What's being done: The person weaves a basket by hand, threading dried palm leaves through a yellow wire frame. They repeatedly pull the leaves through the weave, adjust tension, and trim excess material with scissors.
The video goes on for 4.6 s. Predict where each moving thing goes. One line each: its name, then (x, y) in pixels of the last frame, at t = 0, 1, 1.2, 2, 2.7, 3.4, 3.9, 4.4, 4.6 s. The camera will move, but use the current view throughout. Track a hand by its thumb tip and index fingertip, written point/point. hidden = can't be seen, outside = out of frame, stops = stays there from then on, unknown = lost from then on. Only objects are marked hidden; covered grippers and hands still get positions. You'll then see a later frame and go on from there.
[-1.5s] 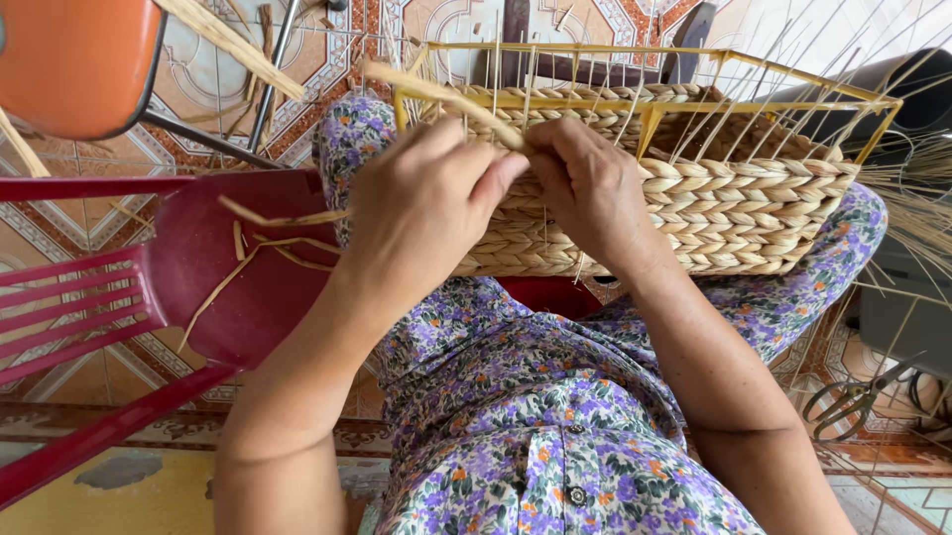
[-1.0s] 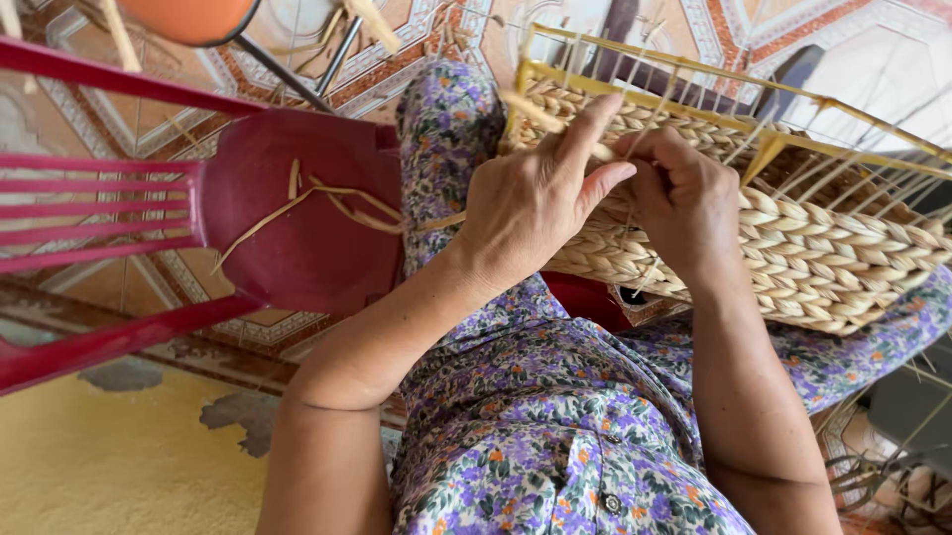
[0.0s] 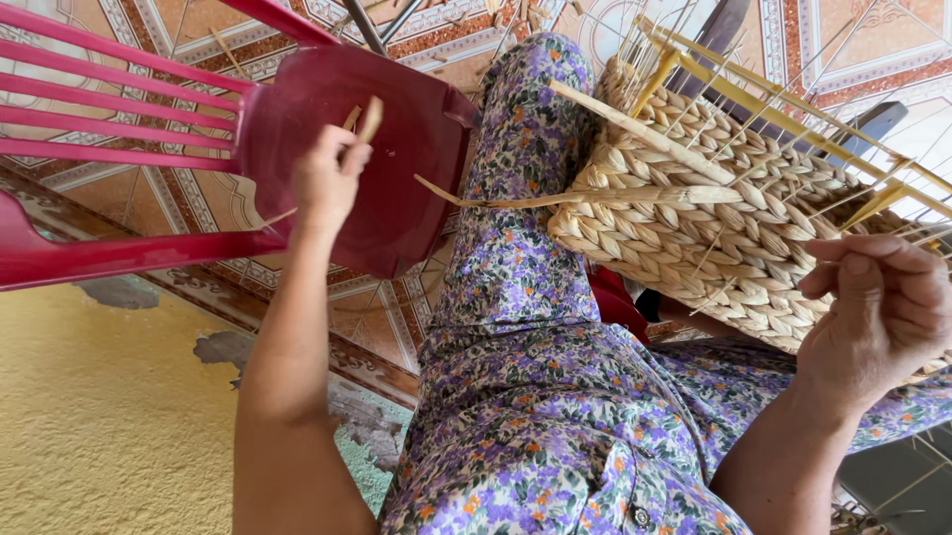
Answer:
woven basket with yellow wire frame: (751, 215) (792, 236) (792, 236) (792, 236) (806, 235) (808, 236) (820, 234) (802, 234) (816, 236)
long dried palm leaf strip: (339, 166) (578, 281) (560, 308) (521, 182) (521, 153) (509, 152) (643, 165) hidden hidden
left hand: (374, 128)/(369, 126) (531, 302)/(559, 311) (505, 373)/(536, 369) (623, 250)/(643, 221) (703, 189)/(693, 177) (685, 207)/(705, 166) (647, 156)/(652, 152) (686, 132)/(680, 148) (735, 108)/(723, 115)
right hand: (865, 255)/(854, 255) (737, 250)/(731, 253) (684, 269)/(673, 270) (664, 251)/(670, 244) (723, 206)/(745, 205) (724, 167)/(732, 172) (691, 184)/(704, 162) (707, 160)/(717, 153) (713, 160)/(717, 155)

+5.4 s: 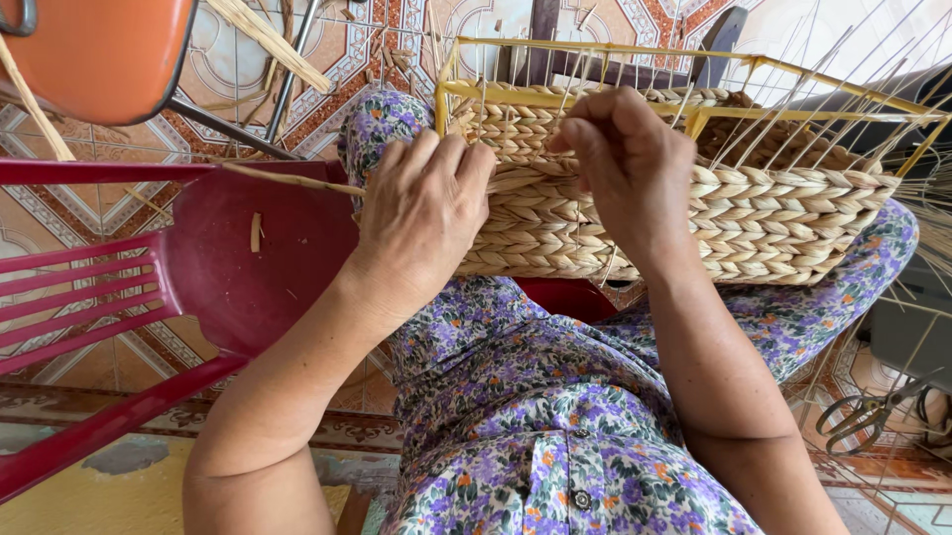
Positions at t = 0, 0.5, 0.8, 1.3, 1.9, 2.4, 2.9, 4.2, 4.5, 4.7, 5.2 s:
woven basket with yellow wire frame: (674, 171) (671, 169) (673, 168) (670, 172) (662, 171) (660, 164) (613, 161) (599, 135) (606, 132) (611, 129) (622, 124)
left hand: (477, 172)/(474, 160) (502, 155)/(491, 148) (524, 172)/(515, 170) (441, 173)/(419, 174) (425, 175)/(417, 163) (479, 115)/(483, 123) (429, 157)/(413, 161) outside outside outside unknown
right hand: (560, 131)/(561, 128) (520, 151)/(527, 138) (533, 142)/(531, 134) (517, 152)/(521, 140) (478, 171)/(474, 150) (500, 133)/(505, 130) (486, 136)/(484, 129) (570, 207)/(553, 189) unknown

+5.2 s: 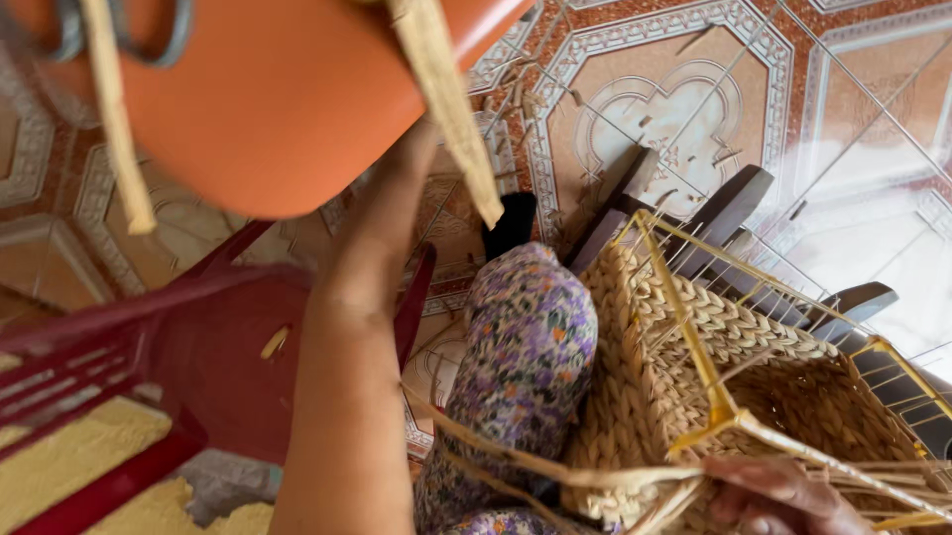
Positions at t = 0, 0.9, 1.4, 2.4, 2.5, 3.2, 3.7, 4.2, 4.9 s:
woven basket with yellow wire frame: (751, 401) outside outside outside outside outside outside outside outside
bunch of dried palm leaf strips: hidden (215, 456) (295, 436) outside (248, 483) (386, 498) stops
long bent dried palm leaf strip: hidden hidden hidden outside outside (485, 523) outside outside (525, 506)
right hand: (749, 502)/(729, 476) (745, 503)/(757, 484) (746, 503)/(762, 479) outside outside outside outside outside outside

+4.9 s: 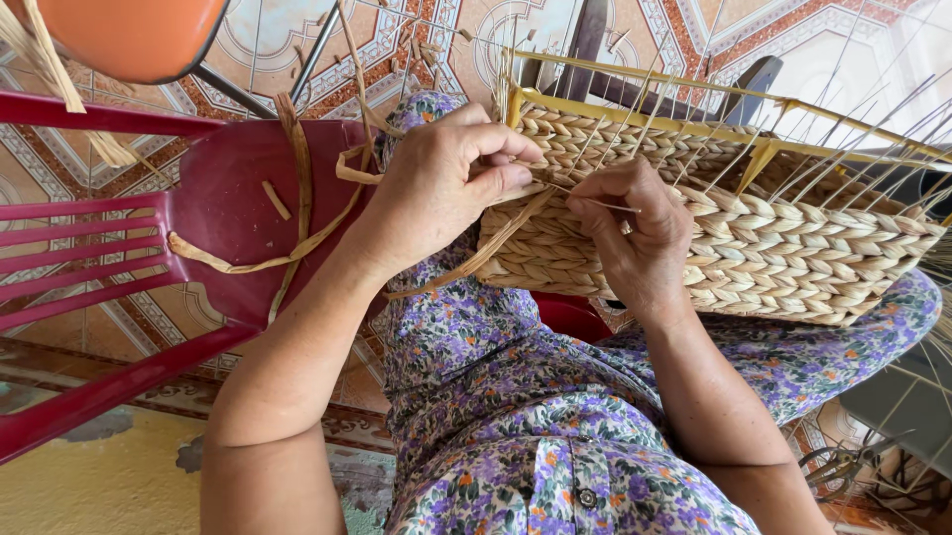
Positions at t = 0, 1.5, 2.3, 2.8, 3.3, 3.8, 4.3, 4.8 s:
woven basket with yellow wire frame: (717, 201) (712, 203) (712, 201) (713, 205) (703, 216) stops
long bent dried palm leaf strip: (372, 178) (348, 158) hidden hidden hidden hidden hidden hidden
left hand: (530, 179)/(531, 162) (514, 219)/(485, 166) (495, 140)/(510, 127) (457, 150)/(467, 140) (290, 92)/(312, 87) (442, 312)/(456, 286) (491, 220)/(465, 181) (495, 197)/(486, 174)
right hand: (573, 199)/(585, 193) (526, 150)/(539, 137) (515, 154)/(509, 143) outside/(941, 183) (937, 252)/(897, 239) (816, 212)/(855, 188) (456, 147)/(473, 142) (429, 130)/(440, 112)

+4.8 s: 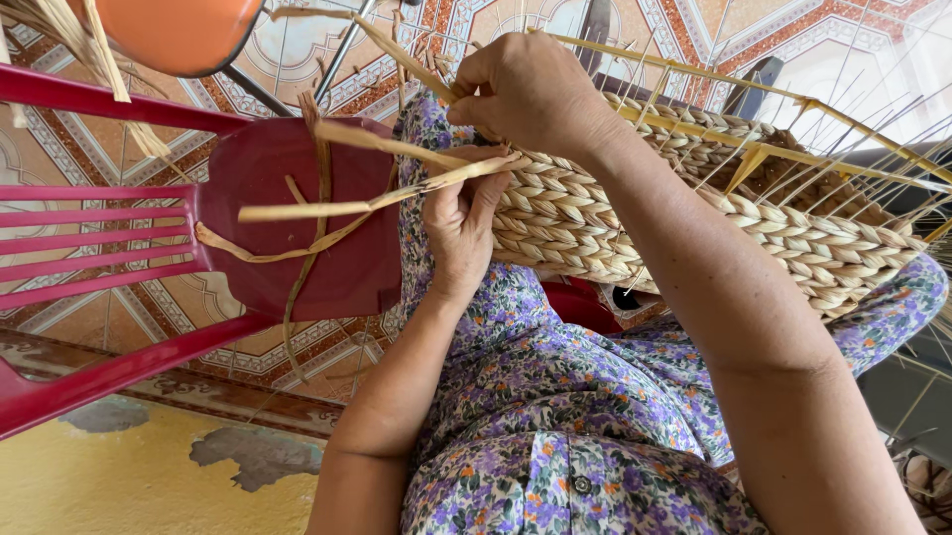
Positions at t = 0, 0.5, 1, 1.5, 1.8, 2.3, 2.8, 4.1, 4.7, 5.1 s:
woven basket with yellow wire frame: (707, 190) (710, 188) (715, 190) (720, 187) (717, 188) (728, 195) (721, 191) stops
left hand: (504, 176)/(495, 153) (492, 133)/(496, 120) (502, 131)/(516, 115) (506, 148)/(516, 138) (512, 142)/(508, 123) (511, 144)/(496, 120) (524, 147)/(530, 141) (537, 144)/(552, 138) (554, 127)/(549, 118) (558, 128)/(555, 128)
right hand: (442, 111)/(452, 95) (448, 138)/(448, 123) (557, 120)/(566, 96) (540, 121)/(563, 109) (526, 144)/(545, 111) (551, 194)/(555, 156) (578, 330)/(561, 331) (569, 168)/(591, 136) (541, 267)/(520, 242) (627, 257)/(619, 228)

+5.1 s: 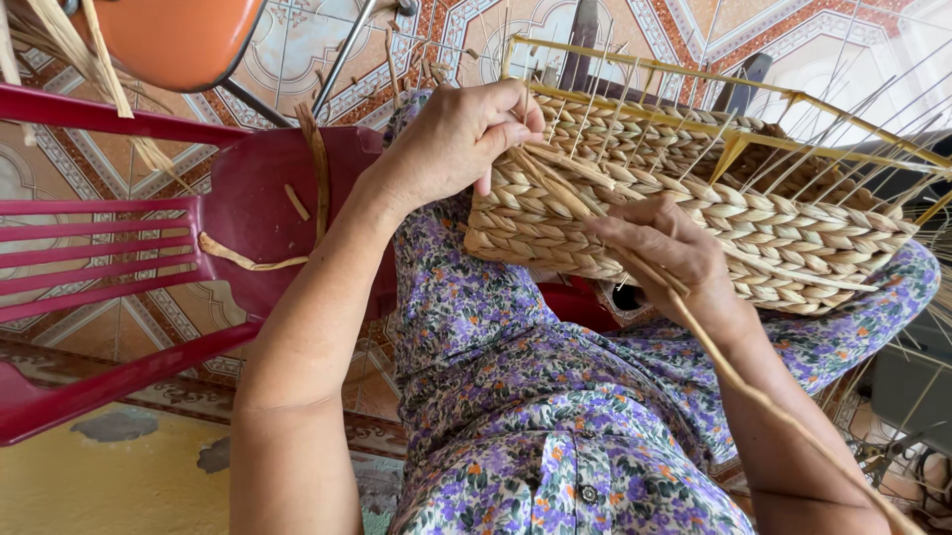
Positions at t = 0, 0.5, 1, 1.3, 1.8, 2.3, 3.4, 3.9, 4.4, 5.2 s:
left hand: (532, 129)/(530, 129) (527, 141)/(530, 138) (537, 152)/(541, 148) (530, 149)/(528, 142) (551, 145)/(555, 146) (532, 120)/(532, 107) (548, 159)/(549, 150) (566, 169)/(576, 167) (551, 158)/(550, 131) (572, 157)/(569, 155)
right hand: (607, 254)/(597, 225) (634, 227)/(632, 212) (676, 186)/(669, 175) (563, 147)/(554, 130) (621, 189)/(651, 156) (582, 229)/(610, 192) (602, 160)/(607, 165) (620, 200)/(648, 183) (775, 234)/(798, 208) (631, 199)/(633, 180)

